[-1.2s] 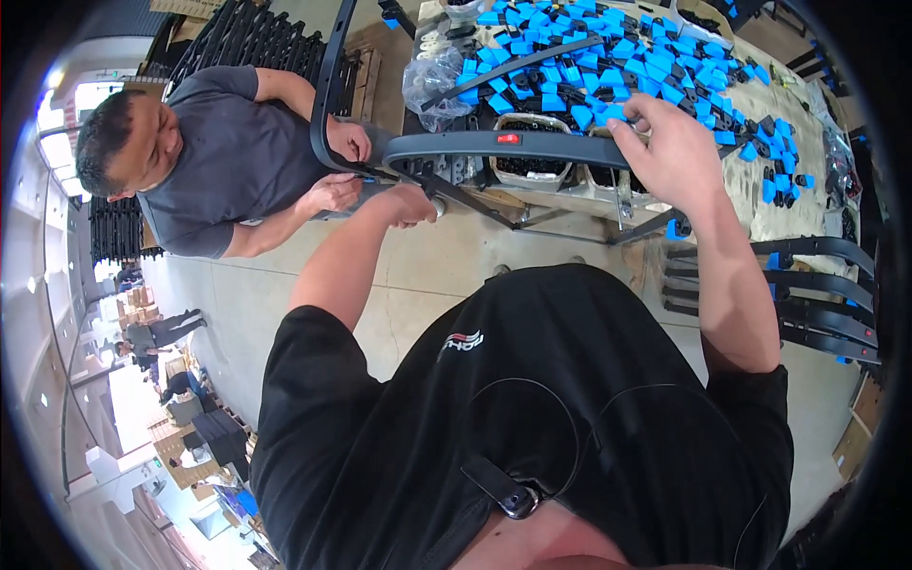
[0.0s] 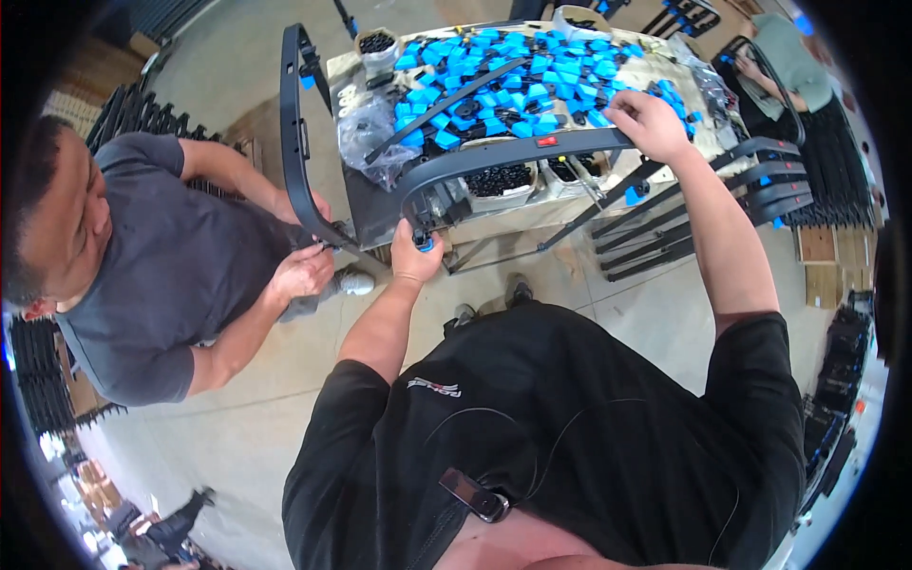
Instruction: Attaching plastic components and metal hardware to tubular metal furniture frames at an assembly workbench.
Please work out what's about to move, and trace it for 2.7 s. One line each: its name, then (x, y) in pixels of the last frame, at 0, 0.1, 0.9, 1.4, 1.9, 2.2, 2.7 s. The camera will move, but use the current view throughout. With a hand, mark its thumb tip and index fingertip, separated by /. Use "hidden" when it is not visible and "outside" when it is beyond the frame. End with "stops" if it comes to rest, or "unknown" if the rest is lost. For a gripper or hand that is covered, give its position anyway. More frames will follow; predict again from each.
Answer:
black U-shaped metal frame with red button and blue clips: (534, 147) (535, 147) (651, 290) (764, 303) (808, 271) (803, 248) (801, 232)
left hand: (435, 235)/(420, 222) (438, 236)/(421, 223) (545, 317)/(541, 267) (742, 313)/(741, 291) (787, 277)/(781, 270) (783, 254)/(777, 249) (748, 256)/(750, 231)
right hand: (609, 116)/(618, 116) (610, 120)/(621, 121) (738, 281)/(742, 279) (788, 297)/(777, 299) (778, 348)/(770, 346) (677, 400)/(668, 405) (684, 378)/(678, 383)

